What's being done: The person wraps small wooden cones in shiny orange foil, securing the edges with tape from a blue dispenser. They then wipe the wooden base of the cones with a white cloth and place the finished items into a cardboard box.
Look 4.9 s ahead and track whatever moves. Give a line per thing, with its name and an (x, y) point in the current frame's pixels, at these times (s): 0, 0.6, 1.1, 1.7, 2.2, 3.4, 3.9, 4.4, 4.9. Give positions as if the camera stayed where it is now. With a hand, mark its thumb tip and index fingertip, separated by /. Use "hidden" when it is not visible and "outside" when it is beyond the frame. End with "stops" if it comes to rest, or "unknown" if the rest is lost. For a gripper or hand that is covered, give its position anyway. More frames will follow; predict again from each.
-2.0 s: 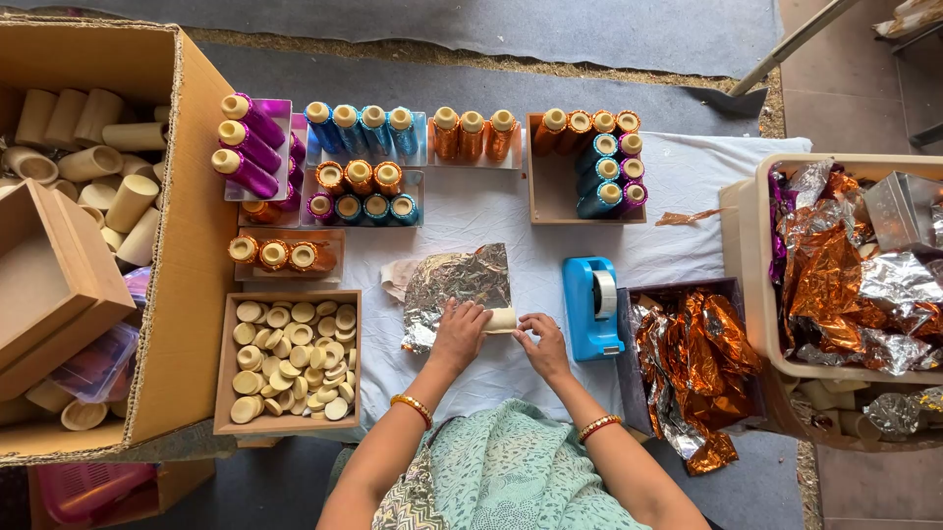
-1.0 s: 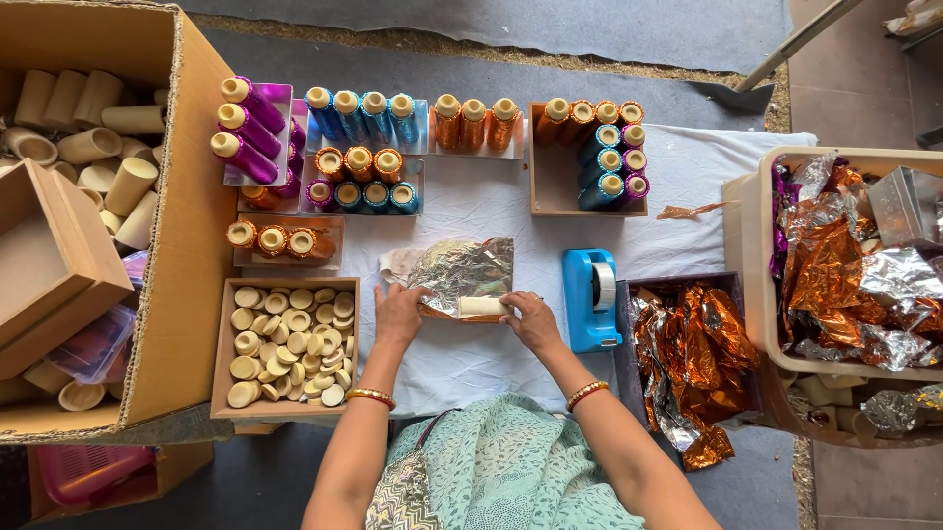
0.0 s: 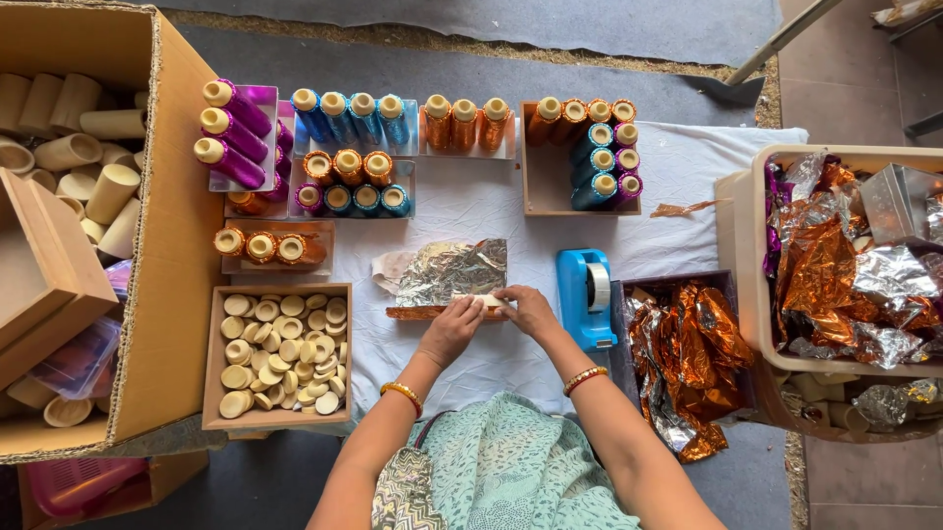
left hand: (473, 324)/(483, 306) (467, 304)/(484, 286) (471, 299)/(477, 285) (463, 265)/(469, 253) (470, 258)/(473, 253) (477, 261)/(475, 258) (485, 305)/(486, 291) (470, 301)/(483, 281) (470, 301)/(479, 284)
right hand: (497, 309)/(495, 295) (501, 314)/(496, 291) (500, 296)/(495, 282) stops

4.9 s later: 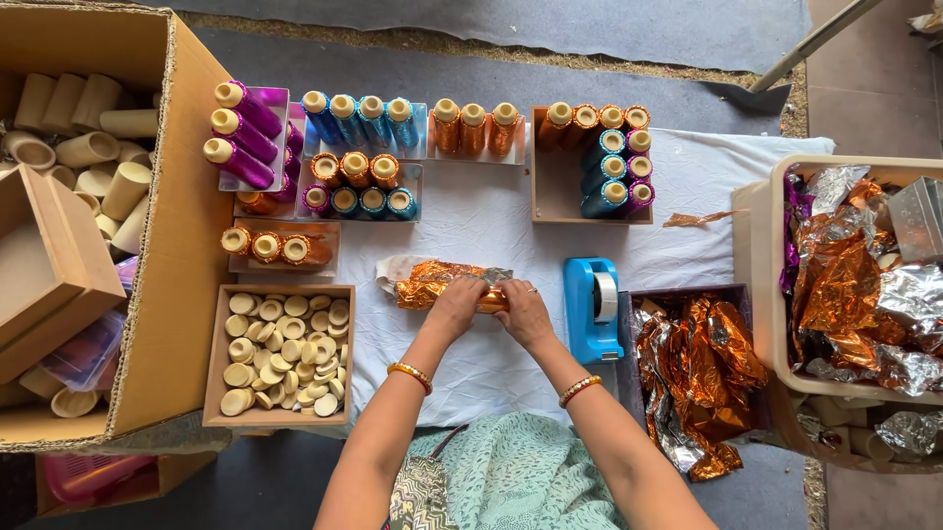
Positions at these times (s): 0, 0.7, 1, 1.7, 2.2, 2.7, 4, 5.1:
left hand: (476, 307)/(485, 290) (481, 303)/(482, 283) (480, 285)/(486, 276) (477, 278)/(480, 283) (480, 281)/(482, 285) (477, 284)/(481, 288) (478, 305)/(479, 294) (458, 311)/(471, 299)

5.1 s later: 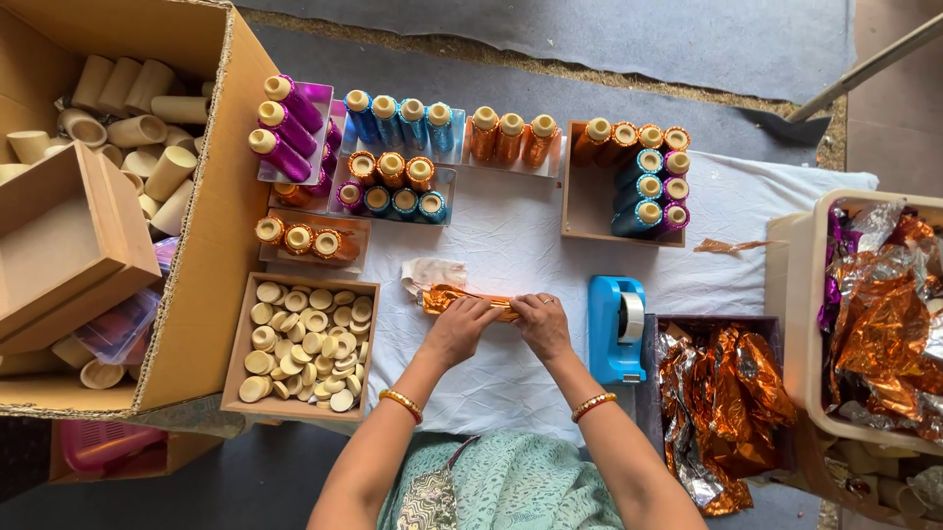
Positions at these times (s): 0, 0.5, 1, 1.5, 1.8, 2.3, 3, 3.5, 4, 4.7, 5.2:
left hand: (479, 322)/(492, 311) (498, 316)/(510, 300) (495, 315)/(505, 302) (499, 315)/(503, 299) (500, 315)/(504, 299) (502, 317)/(505, 299) (502, 313)/(504, 298) (502, 313)/(504, 297) (504, 313)/(508, 297) stops
right hand: (515, 319)/(511, 300) (513, 315)/(512, 303) (522, 320)/(516, 301) (646, 367)/(652, 358) (623, 367)/(627, 363) (633, 370)/(637, 355) (626, 387)/(650, 381) (625, 382)/(647, 382) (589, 378)/(599, 365) (522, 307)/(520, 303) (519, 303)/(519, 301)

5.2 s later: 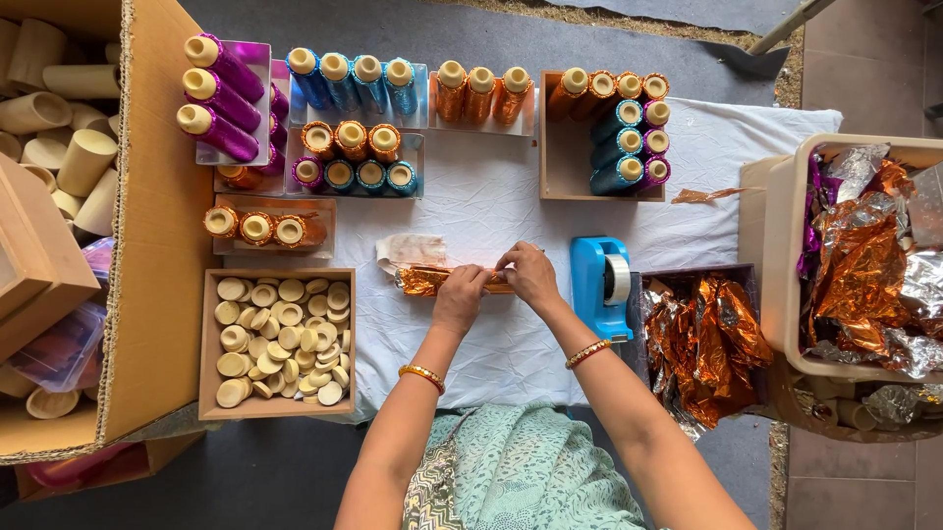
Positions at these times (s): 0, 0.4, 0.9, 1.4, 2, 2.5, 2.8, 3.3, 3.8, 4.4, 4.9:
orange and silver foil sheet: (458, 281) (460, 281) (458, 283) (460, 283) (458, 282) (467, 306) (497, 274) stops
left hand: (486, 290)/(491, 272) (487, 291)/(491, 271) (485, 289)/(491, 275) (488, 290)/(487, 277) (486, 289)/(485, 269) (474, 279)/(479, 266) (468, 286)/(478, 253) (488, 288)/(484, 266) stops
right hand: (499, 272)/(499, 269) (496, 270)/(499, 268) (507, 261)/(504, 260) (508, 291)/(503, 270) (496, 301)/(491, 266) (498, 294)/(480, 268) (498, 287)/(486, 263) (498, 295)/(512, 271) (504, 288)/(506, 274) (501, 280)/(505, 271) (501, 281)/(507, 268)

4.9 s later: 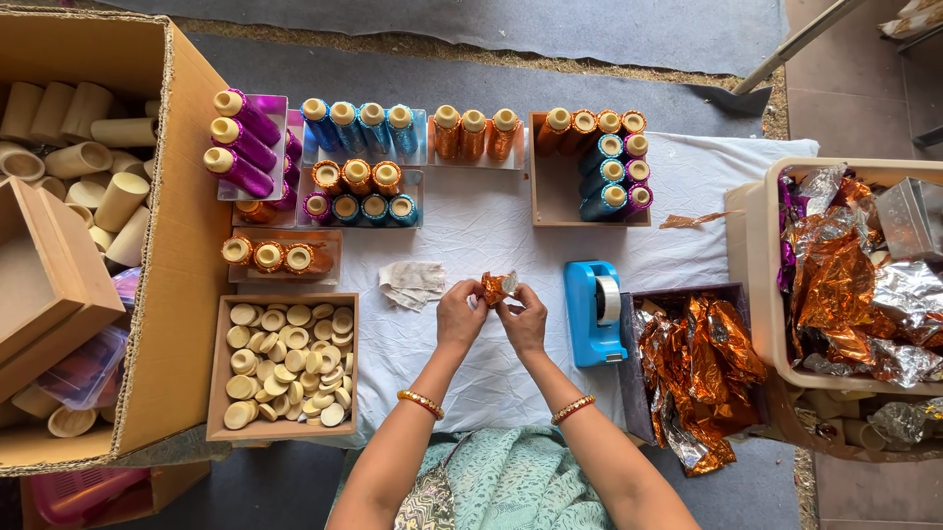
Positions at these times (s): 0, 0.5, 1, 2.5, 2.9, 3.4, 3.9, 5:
left hand: (484, 297)/(481, 289) (484, 300)/(483, 293) (482, 299)/(480, 291) (491, 296)/(487, 292) (477, 294)/(478, 267) (478, 294)/(487, 286) (480, 296)/(481, 289) (484, 300)/(486, 281)

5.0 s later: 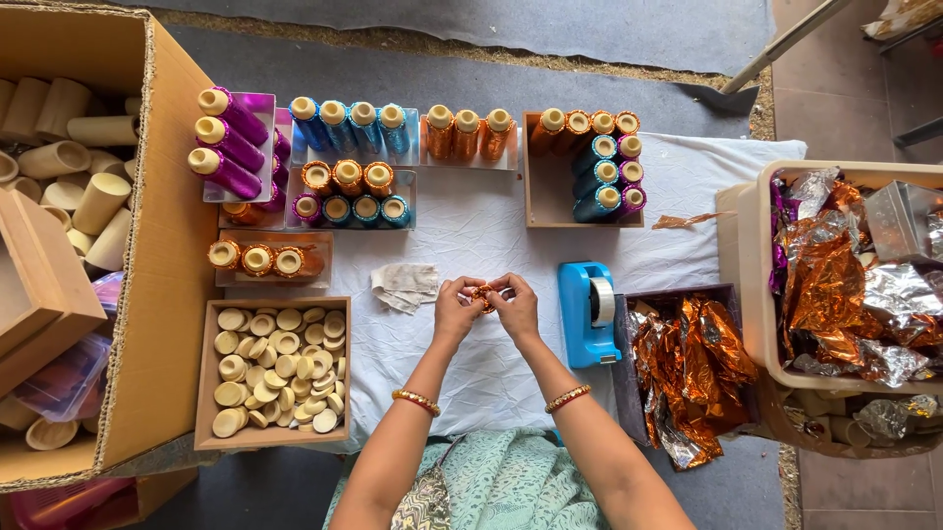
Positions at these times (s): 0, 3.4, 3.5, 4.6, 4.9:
orange and silver foil sheet: (480, 296) (493, 292) (492, 292) (494, 281) (496, 279)

